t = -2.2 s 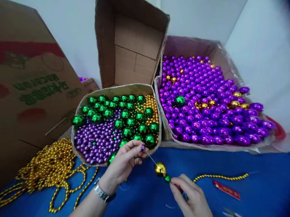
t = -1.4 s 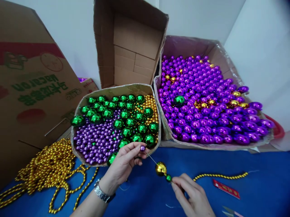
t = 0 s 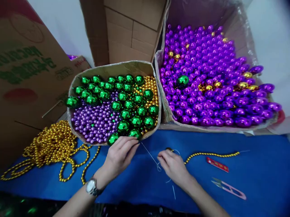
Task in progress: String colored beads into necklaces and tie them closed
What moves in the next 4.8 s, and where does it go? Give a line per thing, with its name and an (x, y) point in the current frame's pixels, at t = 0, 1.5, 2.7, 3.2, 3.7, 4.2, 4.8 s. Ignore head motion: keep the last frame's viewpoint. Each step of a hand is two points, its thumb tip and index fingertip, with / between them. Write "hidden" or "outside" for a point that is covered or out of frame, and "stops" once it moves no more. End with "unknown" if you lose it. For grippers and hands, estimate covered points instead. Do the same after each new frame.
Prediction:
long beading needle: (150, 154) (154, 151) (159, 155) (160, 156) (161, 158) (160, 158) (154, 143)
large green bead: (135, 135) (135, 128) (147, 143) (147, 146) (148, 149) (148, 150) (163, 153)
left hand: (137, 148)/(142, 143) (129, 126)/(131, 118) (149, 150)/(143, 129) (151, 157)/(145, 135) (151, 160)/(146, 138) (152, 161)/(147, 140) (137, 139)/(144, 136)
right hand: (160, 158)/(159, 159) (167, 162)/(165, 163) (167, 163)/(163, 166) (167, 163)/(164, 165) (168, 164)/(164, 163) (168, 165)/(163, 164) (171, 163)/(168, 163)

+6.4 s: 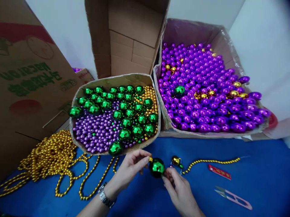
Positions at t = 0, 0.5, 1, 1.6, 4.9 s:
long beading needle: hidden hidden (166, 162) hidden (169, 151)
large green bead: (157, 168) (159, 174) (163, 170) (159, 168) (169, 159)
small gold bead: (150, 160) (154, 169) hidden hidden (172, 171)
left hand: (150, 158)/(152, 157) (152, 167)/(155, 168) (160, 165)/(165, 163) (156, 163)/(160, 162) (157, 136)/(160, 128)
right hand: (165, 177)/(163, 176) (168, 183)/(164, 178) (173, 170)/(166, 160) (163, 170)/(157, 163) (184, 167)/(175, 163)

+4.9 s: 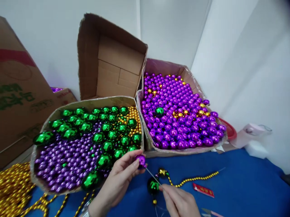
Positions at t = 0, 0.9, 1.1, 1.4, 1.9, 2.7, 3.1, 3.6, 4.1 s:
long beading needle: (153, 176) (146, 197) (148, 199) (147, 199) (145, 202) (138, 185) (137, 183) (141, 180) (141, 183)
large purple bead: (140, 161) (134, 182) (134, 184) (133, 186) (138, 196) (150, 198) (149, 197) (151, 194) (151, 195)
left hand: (139, 160)/(142, 152) (134, 183)/(136, 172) (133, 185)/(135, 173) (135, 190)/(135, 176) (141, 201)/(141, 184) (122, 169)/(128, 165) (125, 166)/(130, 165) (130, 167)/(133, 163) (132, 173)/(135, 166)
right hand: (167, 193)/(159, 191) (161, 212)/(153, 209) (161, 213)/(153, 211) (160, 214)/(153, 215) (156, 214)/(150, 215) (160, 210)/(155, 216) (160, 209)/(154, 214) (160, 208)/(154, 208) (161, 209)/(154, 206)

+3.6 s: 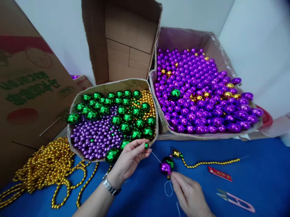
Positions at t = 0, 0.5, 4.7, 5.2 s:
large gold bead: hidden hidden (150, 136) (155, 145)
left hand: (146, 145)/(148, 142) (148, 150)/(150, 144) (150, 134)/(149, 128) (159, 150)/(155, 137)

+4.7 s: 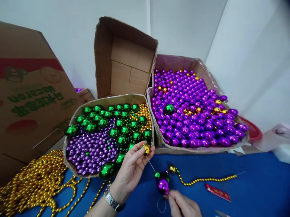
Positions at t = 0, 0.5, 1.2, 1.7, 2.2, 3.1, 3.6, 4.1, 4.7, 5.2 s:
long beading needle: hidden hidden hidden hidden hidden hidden hidden hidden (132, 181) (151, 163)
large purple bead: hidden hidden (157, 190) (149, 195) (138, 200) (148, 195) (149, 199) (151, 204) (151, 201) (150, 196)
small green bead: hidden hidden (152, 181) (144, 188) (134, 190) (142, 190) (143, 193) hidden hidden hidden
large gold bead: (146, 149) (150, 158) (147, 173) (138, 180) (129, 181) (135, 184) (136, 188) (145, 198) (146, 192) (148, 188)
left hand: (145, 147)/(145, 142) (154, 163)/(150, 151) (143, 165)/(148, 164) (132, 173)/(137, 172) (119, 174)/(127, 173) (127, 178)/(131, 180) (129, 179)/(132, 180) (132, 182)/(134, 185) (118, 174)/(121, 171) (137, 170)/(141, 156)

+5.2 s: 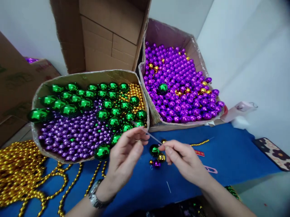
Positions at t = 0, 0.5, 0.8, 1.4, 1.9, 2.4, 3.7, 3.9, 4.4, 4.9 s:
long beading needle: (153, 137) outside outside outside (172, 129) (164, 135) (159, 137) (159, 134) (159, 136) (236, 143)
large purple bead: (157, 164) (149, 153) (146, 149) (143, 144) stops
left hand: (144, 145)/(145, 132) (163, 160)/(169, 157) (158, 171)/(164, 168) (149, 161)/(155, 156) (117, 159)/(121, 149) (119, 145)/(118, 132) (132, 103)/(131, 91) (128, 129)/(130, 118) (144, 161)/(148, 149) (148, 169)/(152, 159)
right hand: (167, 150)/(159, 152) (262, 101)/(250, 105) (276, 115)/(266, 118) (283, 118)/(274, 119) (178, 148)/(172, 147) (171, 149)/(165, 150) (168, 151)/(162, 154) (168, 151)/(161, 153) (167, 153)/(160, 156) (218, 147)/(213, 151)

